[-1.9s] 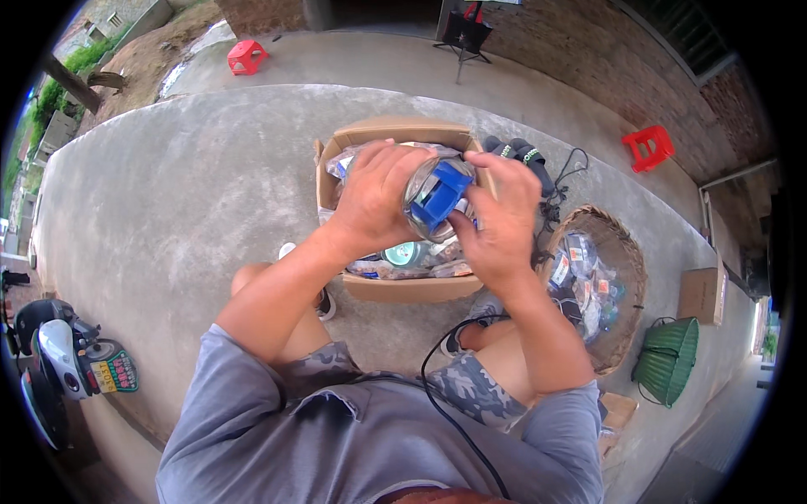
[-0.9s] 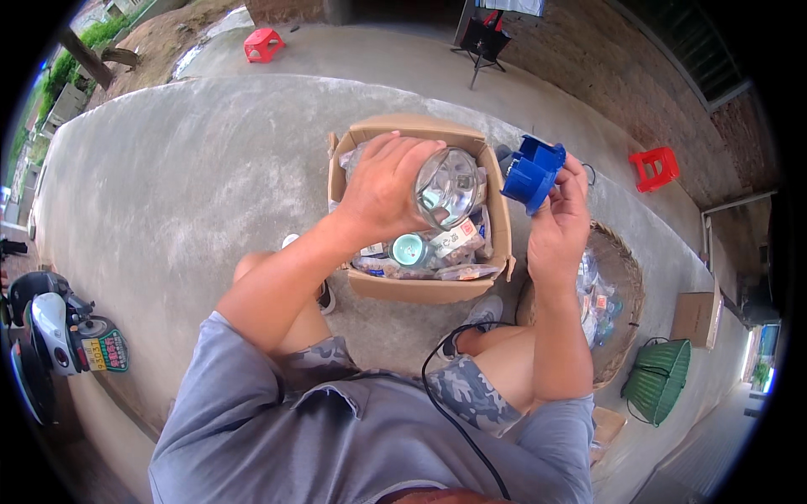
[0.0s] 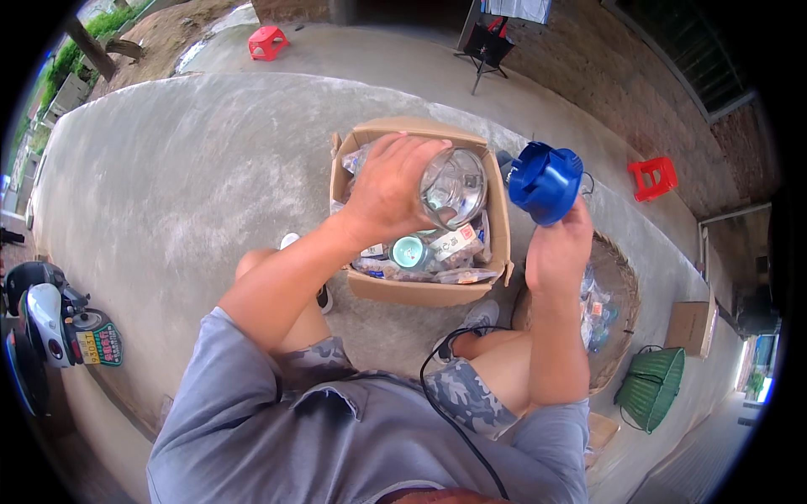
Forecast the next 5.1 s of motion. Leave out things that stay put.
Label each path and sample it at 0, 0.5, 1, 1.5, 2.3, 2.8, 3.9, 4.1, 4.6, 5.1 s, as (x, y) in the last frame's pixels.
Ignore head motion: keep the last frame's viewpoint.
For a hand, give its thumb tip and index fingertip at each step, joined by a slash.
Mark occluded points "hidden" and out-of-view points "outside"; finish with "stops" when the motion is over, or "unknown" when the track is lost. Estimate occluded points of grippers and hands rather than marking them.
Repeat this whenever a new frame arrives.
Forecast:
glass pitcher with green leaf print: (444, 186) (441, 192) (438, 207) (436, 182) (442, 207) (441, 195) (439, 205) (448, 191) (443, 208) (445, 196)
blue plastic pitcher lid: (545, 183) (486, 199) (453, 213) (525, 187) (456, 212) (488, 199) (456, 211) (544, 193) (458, 214) (514, 193)
left hand: (448, 209)/(448, 145) (446, 209)/(449, 148) (445, 221)/(456, 171) (436, 204)/(437, 138) (444, 227)/(460, 171) (440, 219)/(448, 154) (446, 231)/(461, 168) (446, 218)/(453, 150) (454, 230)/(465, 173) (444, 220)/(452, 154)
right hand: (529, 197)/(537, 178) (488, 213)/(500, 190) (463, 223)/(464, 203) (523, 205)/(540, 185) (458, 225)/(464, 203) (497, 218)/(506, 195) (464, 221)/(470, 203) (528, 211)/(546, 192) (462, 228)/(468, 209) (508, 212)/(521, 193)

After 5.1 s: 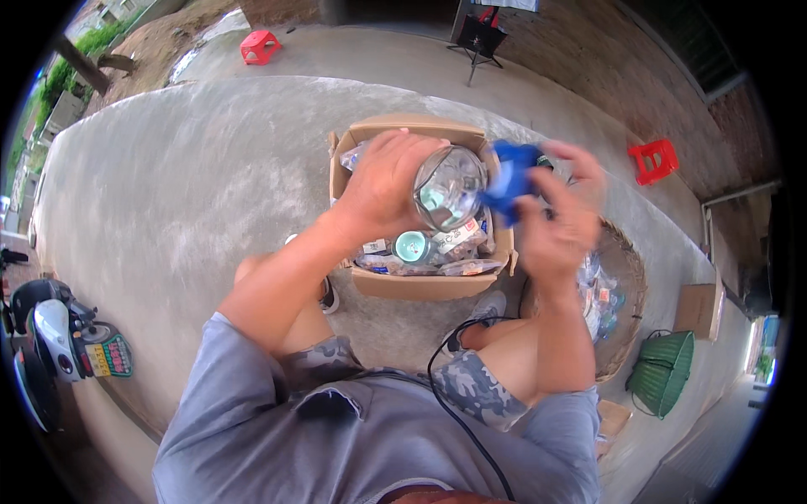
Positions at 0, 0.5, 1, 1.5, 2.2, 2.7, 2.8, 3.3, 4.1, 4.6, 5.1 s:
glass pitcher with green leaf print: (441, 188) (439, 197) (431, 197) (418, 174) (419, 200) (438, 227) (439, 227) (442, 168) (480, 185) (482, 186) (501, 185)
blue plastic pitcher lid: (511, 181) (456, 203) (441, 199) (381, 119) (402, 141) (437, 166) (439, 170) (437, 147) (450, 182) (442, 163) (387, 120)
left hand: (442, 212)/(445, 146) (446, 215)/(455, 155) (436, 213)/(443, 155) (387, 129)/(379, 102) (420, 140)/(404, 130) (438, 155)/(445, 160) (433, 153)/(441, 157) (458, 196)/(421, 122) (442, 195)/(451, 174) (420, 171)/(432, 153) (384, 129)/(389, 102)
right hand: (505, 201)/(517, 180) (465, 214)/(470, 195) (445, 212)/(449, 188) (482, 200)/(448, 167) (488, 168)/(460, 166) (490, 166)/(476, 187) (495, 166)/(480, 188) (465, 202)/(466, 208) (461, 212)/(494, 212) (474, 210)/(503, 205) (508, 221)/(534, 211)

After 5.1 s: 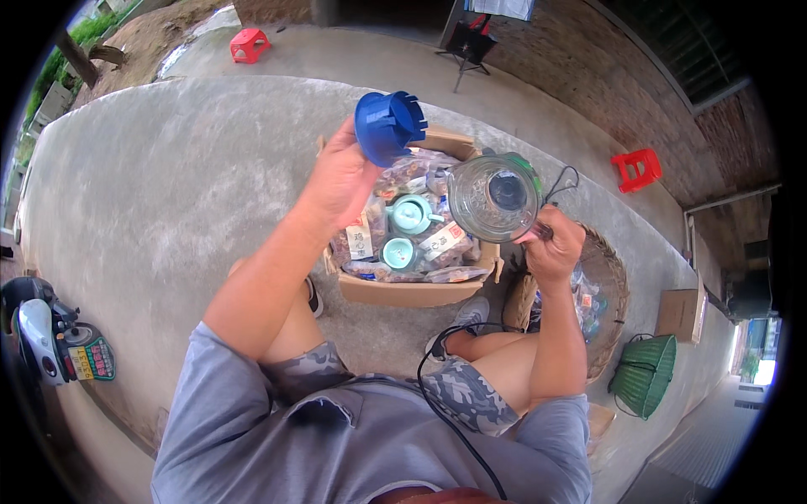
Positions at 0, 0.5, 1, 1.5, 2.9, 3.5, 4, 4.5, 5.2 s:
glass pitcher with green leaf print: (498, 195) (489, 200) (485, 196) (485, 198) (505, 208) (516, 191) (598, 255) (574, 268) (573, 268)
blue plastic pitcher lid: (388, 126) (460, 205) (471, 194) (469, 200) (483, 200) (508, 171) (608, 223) (560, 258) (557, 258)
left hand: (385, 136)/(392, 108) (434, 216)/(455, 196) (435, 192)/(442, 149) (450, 185)/(455, 167) (455, 221)/(461, 194) (441, 179)/(448, 162) (437, 202)/(447, 186) (428, 197)/(437, 180) (410, 173)/(410, 158)
right hand: (504, 231)/(529, 222) (471, 232)/(495, 224) (481, 224)/(504, 221) (480, 232)/(506, 225) (472, 224)/(491, 216) (529, 187)/(544, 192) (618, 235)/(616, 247) (569, 278)/(576, 276) (415, 275)/(414, 232)

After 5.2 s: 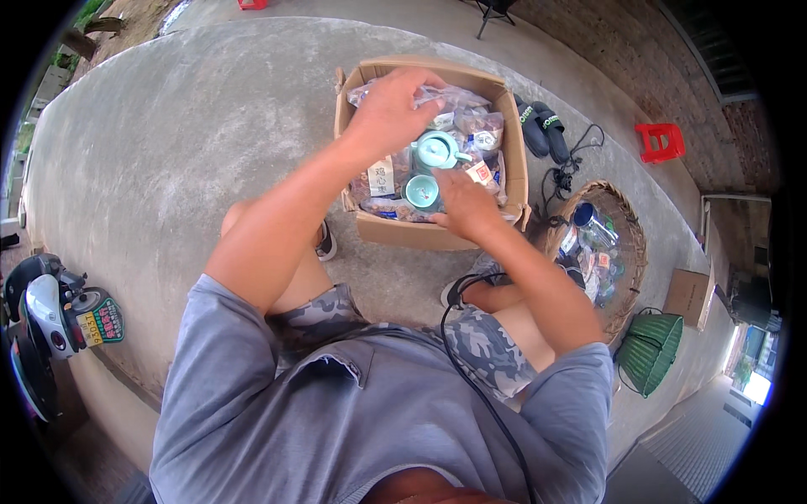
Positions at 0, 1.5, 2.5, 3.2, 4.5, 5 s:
clear drinking glass: (430, 195) (478, 139) (544, 115) (500, 157) hidden (510, 167)
small turquoise teacup: (422, 192) (469, 138) (456, 124) (454, 137) (466, 161) (457, 174)
left hand: (439, 105)/(439, 89) (455, 101)/(466, 112) (448, 105)/(455, 108) (447, 118)/(452, 119) (468, 116)/(472, 141) (453, 145)/(462, 156)
right hand: (436, 216)/(437, 170) (465, 165)/(475, 107) (524, 138)/(549, 97) (496, 180)/(514, 146) (457, 174)/(465, 134) (438, 194)/(464, 153)

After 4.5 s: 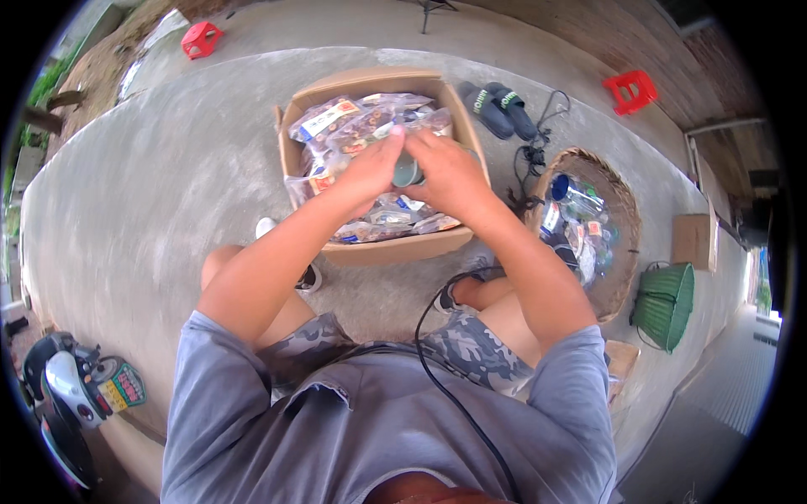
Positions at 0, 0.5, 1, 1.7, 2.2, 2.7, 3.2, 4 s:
small turquoise teacup: (406, 170) (402, 185) (407, 185) (434, 158) (436, 164) (439, 157) (439, 148) (426, 143)
small turquoise teacup: hidden hidden hidden hidden hidden (405, 163) (400, 145) (395, 154)
left hand: (398, 124)/(414, 146) (395, 155)/(410, 164) (398, 143)/(420, 161) (404, 139)/(422, 163) (411, 136)/(431, 153) (401, 126)/(415, 142) (388, 117)/(406, 126) (390, 122)/(414, 128)
right hand: (403, 185)/(399, 143) (390, 210)/(406, 162) (397, 208)/(409, 164) (423, 179)/(438, 139) (422, 185)/(426, 148) (416, 168)/(427, 139) (421, 160)/(431, 131) (410, 165)/(429, 115)

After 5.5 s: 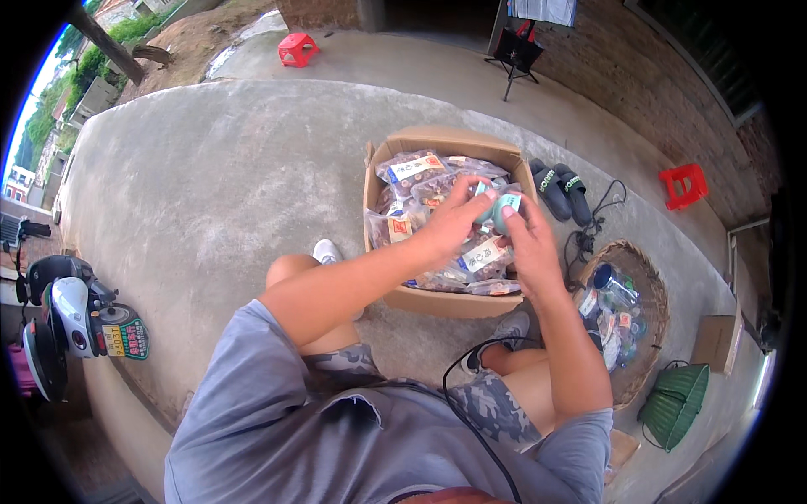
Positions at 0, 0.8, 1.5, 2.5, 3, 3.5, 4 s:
small turquoise teacup: (507, 212) (529, 212) (511, 212) (502, 217) (514, 209) (508, 213) (496, 223)
left hand: (487, 191)/(490, 185) (499, 208)/(501, 195) (478, 183)/(493, 185) (479, 184)/(481, 180) (470, 186)/(481, 184) (463, 168)/(486, 187) (487, 191)/(488, 199)
right hand: (500, 212)/(502, 196) (511, 228)/(535, 186) (495, 230)/(520, 188) (513, 209)/(500, 196) (512, 211)/(515, 192) (489, 233)/(508, 191) (476, 239)/(496, 207)

